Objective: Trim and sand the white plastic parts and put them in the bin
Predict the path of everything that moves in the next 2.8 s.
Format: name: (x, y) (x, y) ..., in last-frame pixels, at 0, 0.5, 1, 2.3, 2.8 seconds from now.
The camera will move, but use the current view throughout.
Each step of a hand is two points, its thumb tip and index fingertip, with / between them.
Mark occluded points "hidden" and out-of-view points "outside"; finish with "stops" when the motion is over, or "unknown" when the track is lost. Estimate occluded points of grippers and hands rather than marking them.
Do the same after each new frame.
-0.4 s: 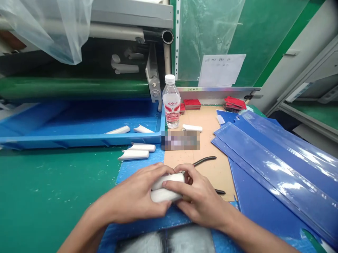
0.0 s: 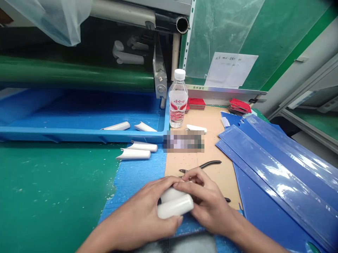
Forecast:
white plastic part: (175, 207) (168, 197) (142, 170) (163, 192) (164, 197)
white plastic part: (172, 195) (188, 188) (186, 190) (192, 182) (190, 197)
left hand: (174, 218)/(186, 193) (179, 198)/(185, 187) (148, 161)/(149, 155) (176, 195)/(181, 184) (183, 207)/(185, 195)
right hand: (188, 199)/(172, 187) (190, 198)/(188, 185) (195, 195)/(193, 185) (198, 174)/(196, 180) (193, 195)/(189, 193)

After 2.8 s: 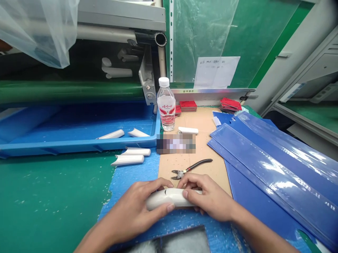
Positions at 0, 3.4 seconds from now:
white plastic part: (160, 200) outside
white plastic part: (185, 197) (206, 234)
left hand: (173, 205)/(176, 195) outside/(113, 249)
right hand: (182, 194)/(179, 193) (203, 252)/(197, 229)

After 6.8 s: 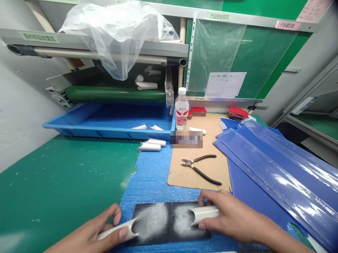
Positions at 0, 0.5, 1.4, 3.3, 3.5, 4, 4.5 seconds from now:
white plastic part: hidden (139, 221) (151, 211) (135, 238) (131, 246) (134, 238) (132, 247)
white plastic part: (205, 214) (201, 211) (187, 209) (207, 223) (208, 229) (208, 224) (217, 228)
right hand: (201, 225)/(201, 210) (198, 217)/(201, 211) (197, 214)/(204, 213) (207, 231)/(194, 231) (204, 225)/(194, 225) (205, 224)/(195, 224) (218, 238)/(211, 223)

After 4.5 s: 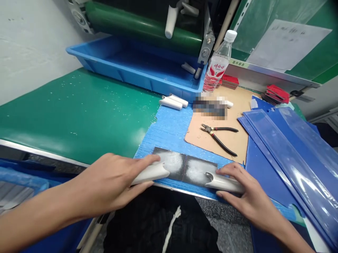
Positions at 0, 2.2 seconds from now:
white plastic part: (149, 173) (152, 157)
white plastic part: (224, 183) (217, 174)
left hand: (146, 183)/(157, 164) (151, 156)/(172, 156)
right hand: (224, 190)/(220, 178) (212, 177)/(202, 175)

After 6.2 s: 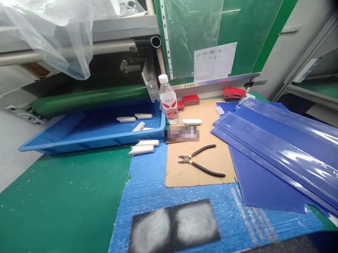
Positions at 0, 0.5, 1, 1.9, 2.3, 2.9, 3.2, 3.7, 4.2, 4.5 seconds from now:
white plastic part: (142, 150) (142, 150) (142, 150) (161, 165) (173, 175) (172, 174) (172, 174) (172, 174) (170, 168) (169, 165)
white plastic part: (148, 143) (148, 143) (148, 143) (165, 157) (175, 166) (175, 164) (175, 164) (175, 164) (178, 159) (181, 155)

